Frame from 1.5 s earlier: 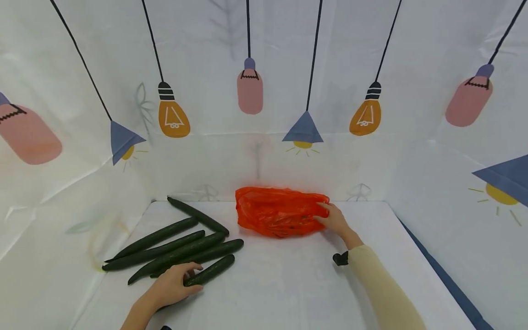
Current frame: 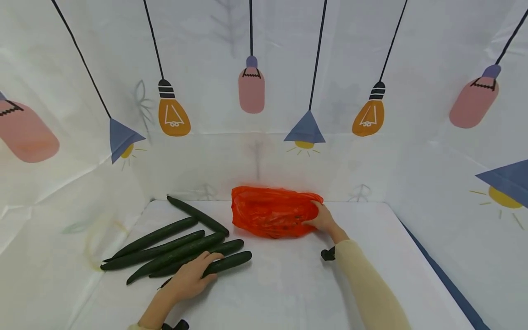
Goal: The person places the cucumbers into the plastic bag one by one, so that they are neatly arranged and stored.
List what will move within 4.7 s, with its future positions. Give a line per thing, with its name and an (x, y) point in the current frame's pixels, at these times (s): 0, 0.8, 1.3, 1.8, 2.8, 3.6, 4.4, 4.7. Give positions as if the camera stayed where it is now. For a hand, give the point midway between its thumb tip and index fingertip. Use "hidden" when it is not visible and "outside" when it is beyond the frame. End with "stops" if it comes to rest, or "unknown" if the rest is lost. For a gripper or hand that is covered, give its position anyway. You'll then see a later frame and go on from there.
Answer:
dark green cucumber: (207, 270) (238, 241) (255, 226) (268, 212) (278, 203) stops
left hand: (219, 271) (248, 245) (265, 229) (281, 215) (288, 205) (286, 206) stops

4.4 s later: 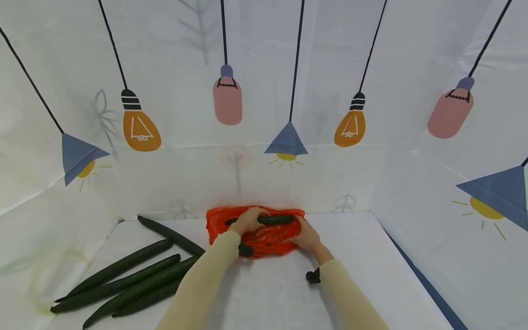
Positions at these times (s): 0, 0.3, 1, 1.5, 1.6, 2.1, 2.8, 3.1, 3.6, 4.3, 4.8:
dark green cucumber: (166, 291) (166, 291) (166, 291) (166, 291) (166, 291) (166, 291) (166, 291) (166, 294) (167, 294) (169, 312) (181, 304)
left hand: (268, 223) (268, 224) (261, 223) (250, 229) (247, 230) (231, 247) (216, 269) (205, 280) (175, 289) (186, 305) (199, 298)

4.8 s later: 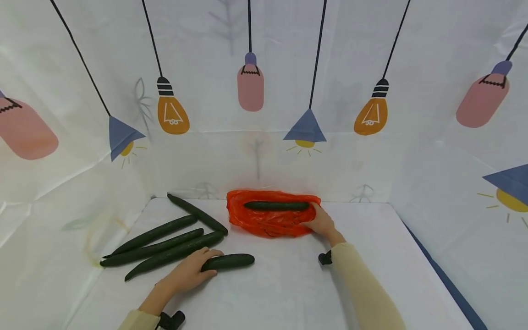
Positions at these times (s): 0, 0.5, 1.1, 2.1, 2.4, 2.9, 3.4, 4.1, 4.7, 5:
dark green cucumber: (205, 266) (225, 253) (243, 238) (277, 208) (283, 203) (277, 200) (275, 203) stops
left hand: (220, 268) (237, 259) (253, 244) (286, 215) (291, 210) (287, 207) (287, 209) (286, 212) stops

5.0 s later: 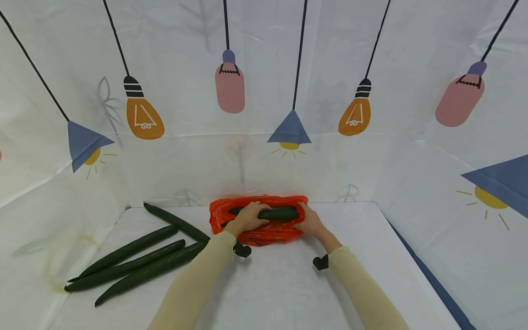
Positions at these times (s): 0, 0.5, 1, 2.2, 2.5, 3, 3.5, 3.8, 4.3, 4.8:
left hand: (271, 218) (271, 219) (271, 220) (268, 221) (267, 221) (267, 223) (259, 219) (253, 219) (233, 229) (210, 243)

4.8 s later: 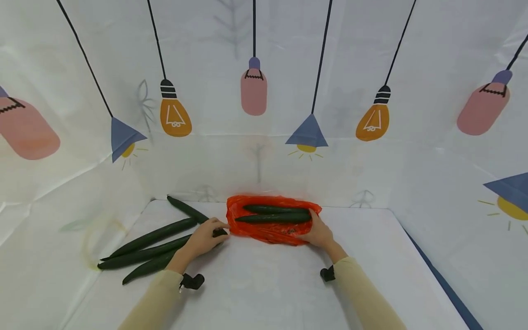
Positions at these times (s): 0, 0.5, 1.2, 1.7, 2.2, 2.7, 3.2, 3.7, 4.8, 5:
dark green cucumber: (170, 258) (172, 255) (174, 257) (180, 259) (201, 251) (219, 243) (240, 230) (258, 221) (271, 221) (271, 220)
left hand: (227, 236) (208, 246) (185, 259) (192, 259) (213, 256) (229, 246) (249, 234) (268, 226) (282, 224) (281, 223)

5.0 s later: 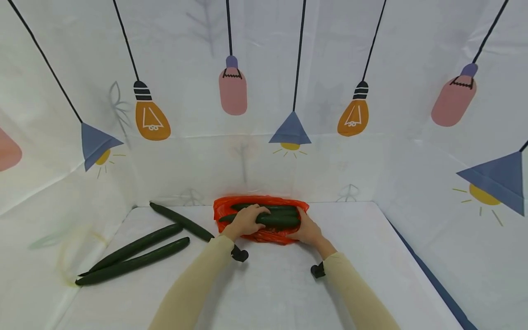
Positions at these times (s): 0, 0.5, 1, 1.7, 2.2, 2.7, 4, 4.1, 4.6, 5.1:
left hand: (268, 222) (268, 224) (252, 223) (221, 224) (211, 230) (214, 223) (171, 245) (167, 248) (141, 265) (134, 268)

